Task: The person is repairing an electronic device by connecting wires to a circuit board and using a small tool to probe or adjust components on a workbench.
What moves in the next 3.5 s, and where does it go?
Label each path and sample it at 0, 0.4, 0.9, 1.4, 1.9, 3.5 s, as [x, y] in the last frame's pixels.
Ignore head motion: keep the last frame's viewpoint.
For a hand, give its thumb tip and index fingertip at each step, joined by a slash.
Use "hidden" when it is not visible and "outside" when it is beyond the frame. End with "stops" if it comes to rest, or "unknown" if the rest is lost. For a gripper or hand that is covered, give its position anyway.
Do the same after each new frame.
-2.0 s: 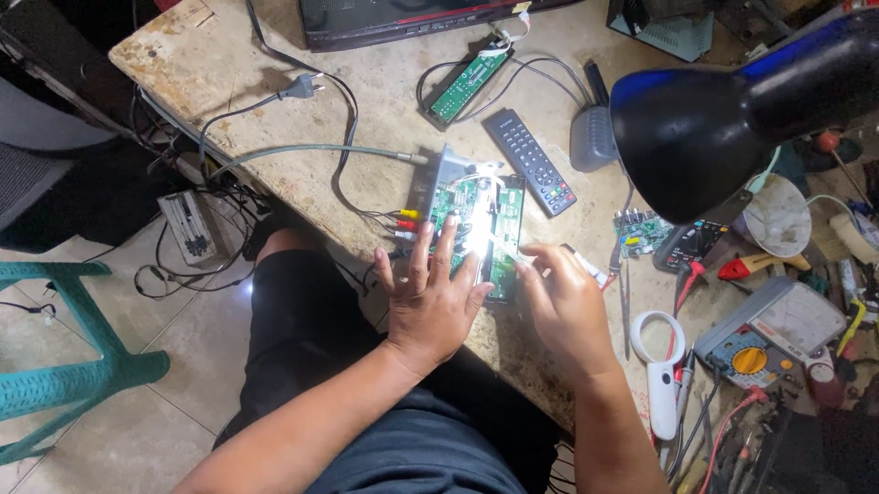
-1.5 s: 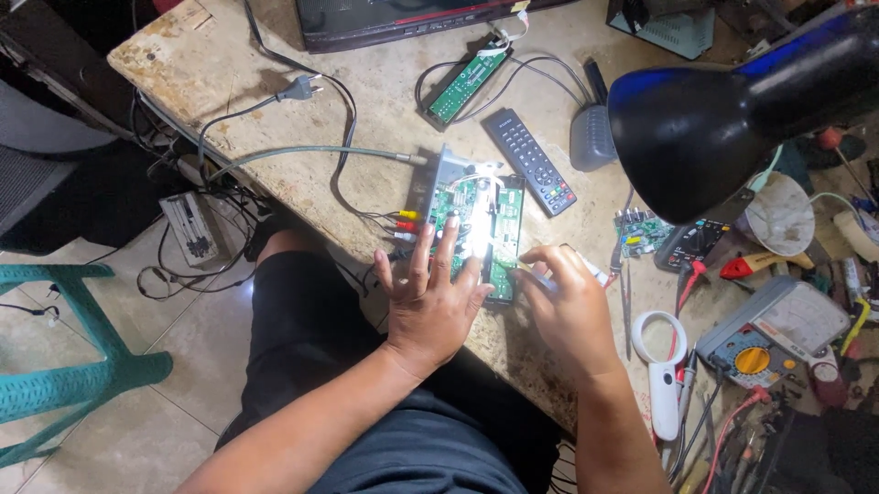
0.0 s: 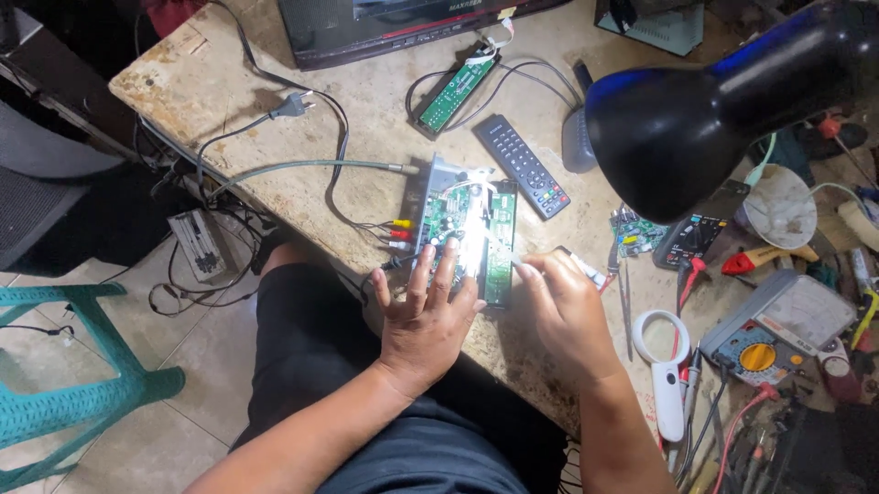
thin translucent stick tool: [505, 254] [508, 249] [523, 281] [539, 317] [428, 148] hidden
left hand: [482, 300]/[466, 283] [489, 308]/[473, 284] [312, 325]/[303, 321] [251, 312]/[236, 308] [223, 402]/[201, 398] outside
right hand: [521, 268]/[517, 263] [524, 269]/[517, 263] [405, 464]/[385, 452] [549, 334]/[541, 320] [449, 168]/[451, 158] unknown

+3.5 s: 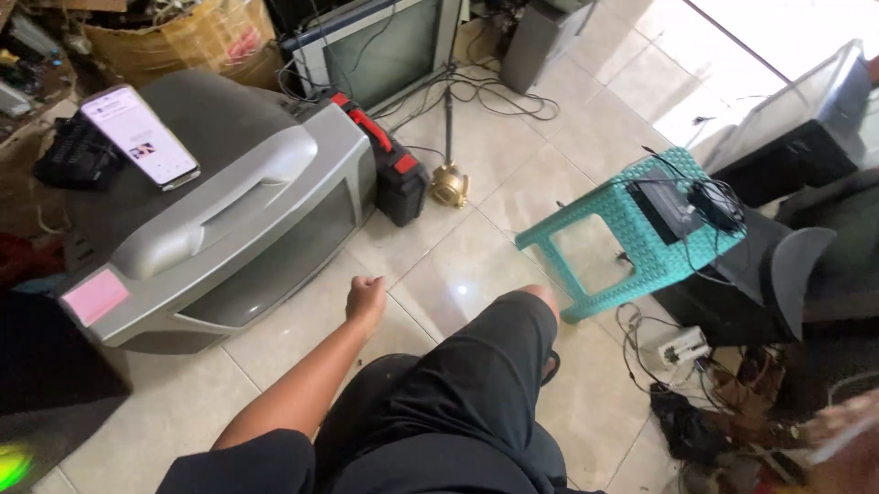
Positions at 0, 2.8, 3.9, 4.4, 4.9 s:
left hand: [387, 280]/[379, 285] outside unknown

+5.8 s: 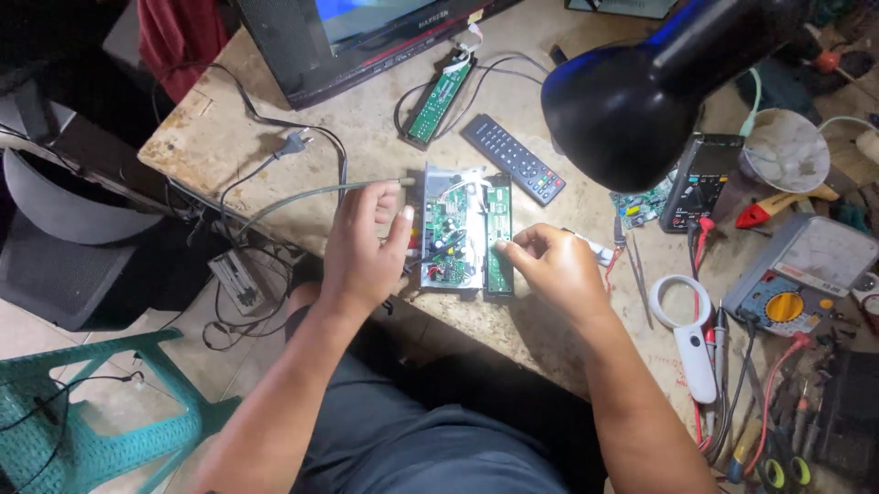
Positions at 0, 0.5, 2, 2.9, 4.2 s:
black front panel with green circuit strip: [499, 235] [497, 211] [497, 211] [500, 236] [505, 230]
short black power lead: [429, 257] [421, 261] [410, 266] [392, 280] [392, 280]
left hand: [408, 217]/[395, 193] [394, 286]/[399, 264] [405, 267]/[410, 271] [429, 174]/[426, 177] [411, 182]/[420, 166]
right hand: [507, 247]/[516, 245] [471, 250]/[465, 238] [450, 284]/[439, 284] [498, 235]/[517, 241] [508, 231]/[522, 228]

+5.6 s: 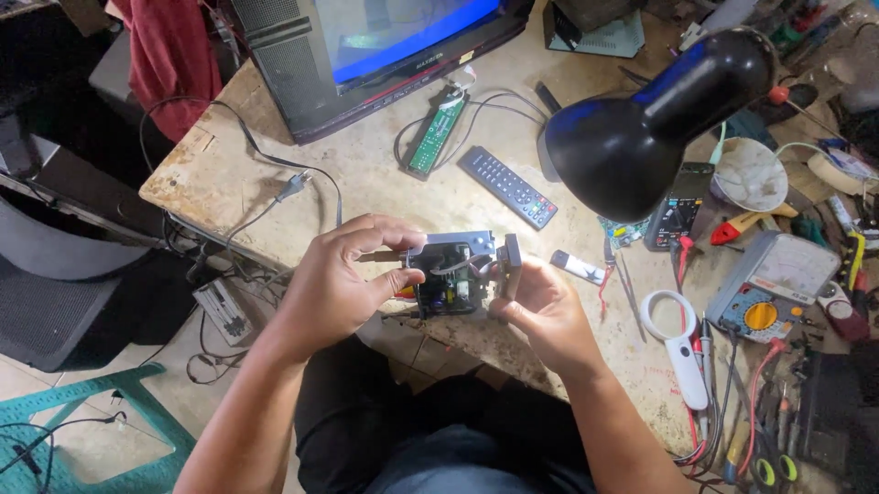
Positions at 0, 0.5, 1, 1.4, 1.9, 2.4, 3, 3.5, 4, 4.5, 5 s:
open metal set-top box with circuit board: [452, 273] [449, 270] [443, 256] [442, 260] [443, 260] [442, 260] [442, 259] [445, 251] [450, 280] [421, 312] [472, 233]
black front panel with green circuit strip: [510, 272] [501, 267] [495, 252] [502, 259] [503, 259] [503, 259] [494, 255] [492, 248] [492, 280] [461, 315] [499, 231]
left hand: [422, 273]/[421, 247] [420, 268]/[419, 243] [410, 244]/[406, 221] [413, 248]/[411, 225] [414, 250]/[412, 228] [409, 247]/[406, 223] [409, 246]/[407, 222] [424, 242]/[411, 197] [463, 364]/[441, 348] [419, 355]/[417, 353] [481, 235]/[480, 189]
right hand: [486, 307]/[499, 260] [476, 297]/[491, 252] [477, 278]/[484, 232] [494, 271]/[490, 233] [495, 273]/[489, 234] [496, 277]/[490, 241] [487, 272]/[482, 236] [477, 265]/[481, 223] [476, 273]/[486, 253] [479, 294]/[480, 255] [486, 263]/[501, 216]

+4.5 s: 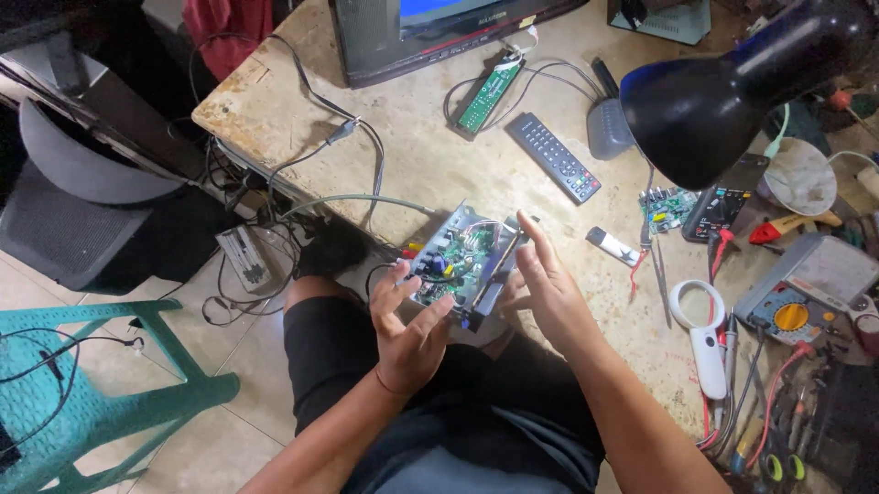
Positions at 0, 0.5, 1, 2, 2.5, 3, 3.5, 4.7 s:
open metal set-top box with circuit board: [460, 261] [520, 189] [535, 181] [534, 181] [528, 181] [532, 180] stops
black front panel with green circuit strip: [496, 272] [546, 194] [561, 171] [568, 175] stops
left hand: [452, 303]/[452, 299] [530, 192]/[539, 142] [543, 164]/[559, 115] [542, 165]/[550, 120] [538, 153]/[550, 111] stops
right hand: [518, 251]/[521, 216] [528, 223]/[549, 179] [542, 193]/[559, 157] [547, 192]/[568, 157] [551, 186]/[574, 153] [548, 188]/[569, 157] [552, 188]/[572, 157] [550, 188]/[577, 153]

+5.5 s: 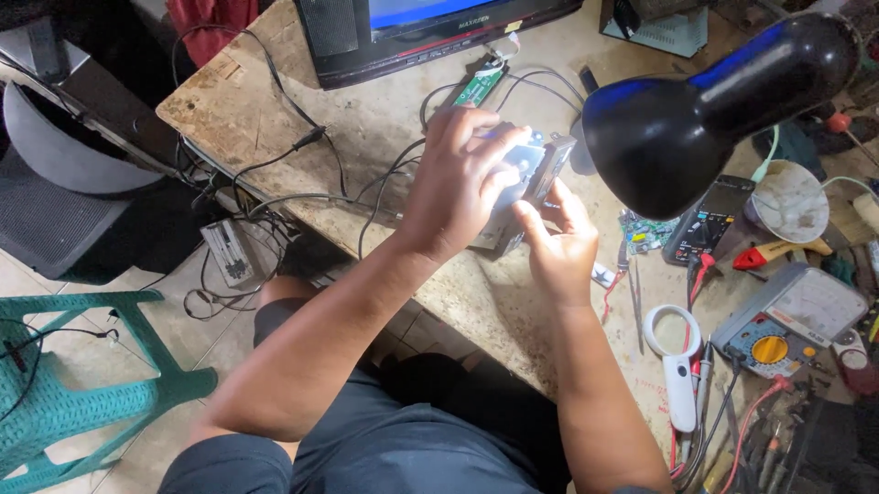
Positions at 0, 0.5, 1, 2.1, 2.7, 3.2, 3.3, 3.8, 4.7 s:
open metal set-top box with circuit board: [505, 195] [500, 196] [497, 194] [476, 184] [471, 179] [439, 194] [438, 205] [379, 284] [438, 252]
black front panel with green circuit strip: [540, 188] [533, 182] [528, 179] [506, 167] [498, 172] [460, 186] [457, 192] [405, 310] [453, 286]
left hand: [513, 169]/[524, 130] [507, 164]/[518, 123] [511, 171]/[516, 126] [497, 154]/[493, 104] [507, 172]/[487, 109] [477, 180]/[443, 129] [468, 188]/[439, 139] [386, 340]/[303, 250] [438, 324]/[381, 233]
right hand: [517, 203]/[550, 171] [515, 200]/[543, 166] [509, 204]/[535, 165] [488, 233]/[516, 168] [481, 242]/[515, 177] [469, 260]/[486, 202] [465, 267]/[480, 205] [446, 301]/[454, 252] [506, 253]/[505, 222]

